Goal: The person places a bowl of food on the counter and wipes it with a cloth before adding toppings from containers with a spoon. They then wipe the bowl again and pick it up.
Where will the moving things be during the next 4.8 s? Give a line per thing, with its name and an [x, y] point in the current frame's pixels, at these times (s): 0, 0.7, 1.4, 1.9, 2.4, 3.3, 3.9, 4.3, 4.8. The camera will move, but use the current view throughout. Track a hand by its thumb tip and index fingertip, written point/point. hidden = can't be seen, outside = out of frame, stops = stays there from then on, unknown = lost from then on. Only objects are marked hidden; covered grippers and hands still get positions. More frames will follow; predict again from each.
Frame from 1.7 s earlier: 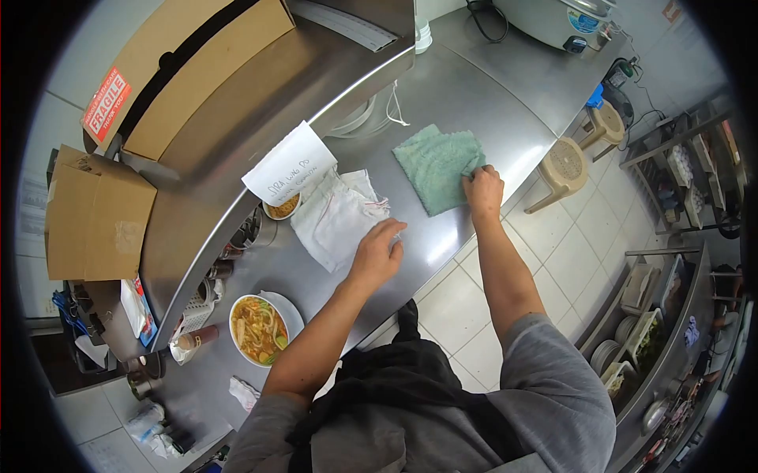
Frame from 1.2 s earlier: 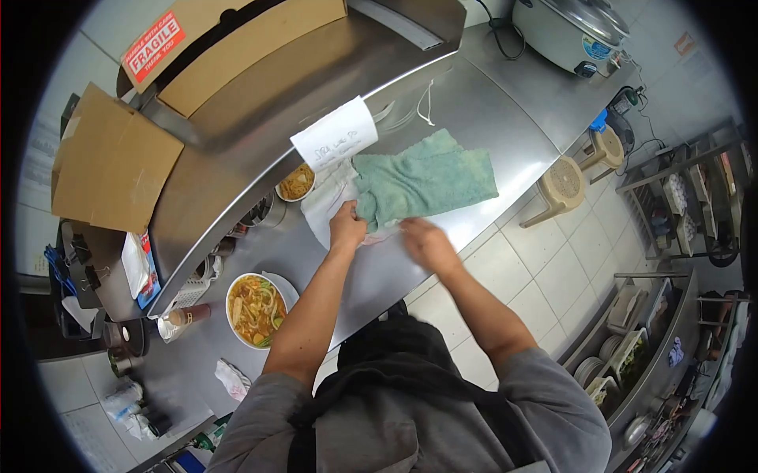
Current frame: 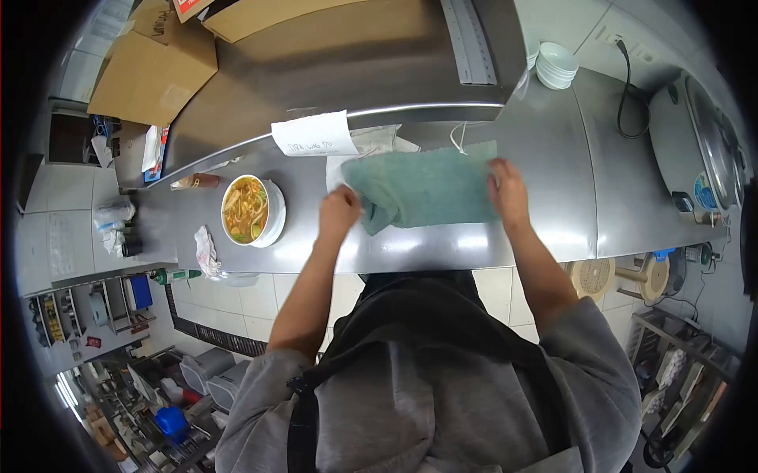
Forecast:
green cloth: [420, 189] [433, 198] [462, 195] [455, 193] stops
white rag with red print: [208, 253] [208, 253] [208, 253] [210, 252] [276, 279] [285, 203] [272, 243] [268, 259] [278, 264]
left hand: [354, 195]/[348, 192] [378, 216]/[372, 217] [411, 265]/[420, 247] [196, 249]/[192, 243] [230, 271]/[236, 261] [231, 185]/[238, 184] [222, 210]/[230, 212] [218, 218]/[225, 216] [242, 237]/[247, 236]
right hand: [493, 180]/[492, 169] [435, 240]/[433, 222] [463, 222]/[459, 209] [302, 263]/[300, 258] [264, 266]/[270, 259] [264, 193]/[268, 188] [259, 238]/[264, 229] [255, 255]/[262, 246] [255, 255]/[252, 242]

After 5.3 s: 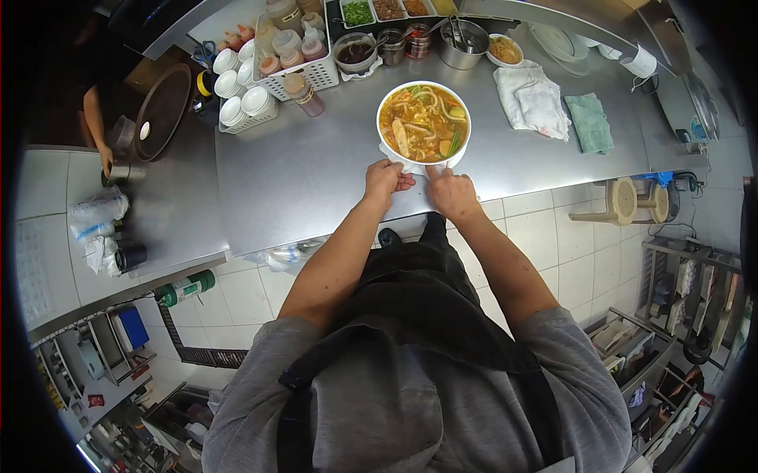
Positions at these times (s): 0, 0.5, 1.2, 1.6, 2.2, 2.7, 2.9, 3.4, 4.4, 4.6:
white rag with red print: [450, 183] [461, 199] [455, 205] [394, 206] [382, 199] [341, 185] [341, 184] [341, 184] [322, 181] [322, 181]
white bowl of noodle soup on a saucer: [423, 123] [423, 123] [423, 123] [423, 123] [423, 123] [424, 123] [425, 122] [396, 115] [374, 108] [374, 108]
left hand: [402, 166]/[404, 168] [402, 166]/[404, 169] [386, 171]/[389, 176] [400, 215]/[392, 193] [374, 209]/[371, 185] [345, 190]/[328, 168] [347, 198]/[331, 171] [344, 197]/[330, 170] [321, 186]/[305, 164] [321, 186]/[305, 165]
right hand: [436, 183]/[434, 167] [463, 176]/[470, 169] [460, 173]/[464, 157] [390, 205]/[387, 185] [473, 168]/[473, 158] [473, 114]/[465, 126] [473, 112]/[463, 124] [447, 104]/[439, 112] [411, 9]/[414, 5] [408, 1]/[412, 1]

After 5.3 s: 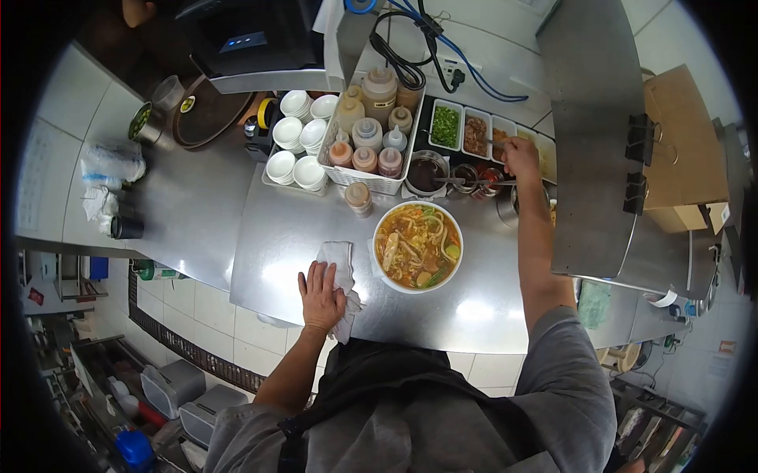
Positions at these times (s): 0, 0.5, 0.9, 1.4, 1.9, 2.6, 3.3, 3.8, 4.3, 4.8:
metal spoon: [490, 142] [495, 139] [502, 145] [487, 169] [509, 148] [481, 136] [452, 126] [452, 136] [465, 145] [470, 139]
right hand: [506, 143]/[501, 143] [517, 150]/[512, 145] [525, 156]/[519, 150] [517, 187]/[509, 181] [523, 167]/[520, 156] [444, 137]/[449, 123] [466, 131]/[464, 123] [469, 145]/[467, 140] [485, 146]/[482, 147] [494, 146]/[490, 144]

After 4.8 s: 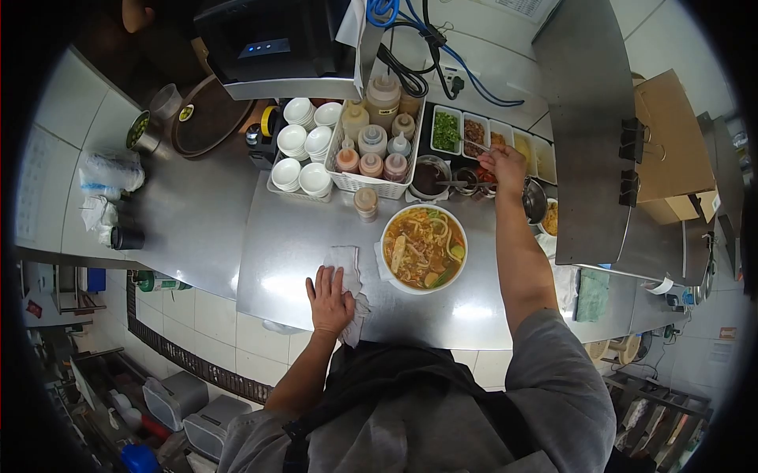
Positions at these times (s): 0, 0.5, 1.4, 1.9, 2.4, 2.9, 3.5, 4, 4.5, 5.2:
white rag with red print: [348, 287] [348, 287] [348, 287] [397, 319] [479, 308] [432, 319] [479, 315] [461, 306] [488, 305] [482, 316]
metal spoon: [470, 143] [462, 217] hidden hidden hidden hidden hidden hidden hidden hidden
right hand: [494, 149]/[490, 148] [494, 219]/[490, 215] [471, 145]/[476, 140] [474, 307]/[474, 302] [498, 307]/[507, 299] [437, 326]/[428, 318] [498, 308]/[494, 297] [471, 308]/[467, 294] [477, 299]/[478, 288] [470, 237]/[459, 244]

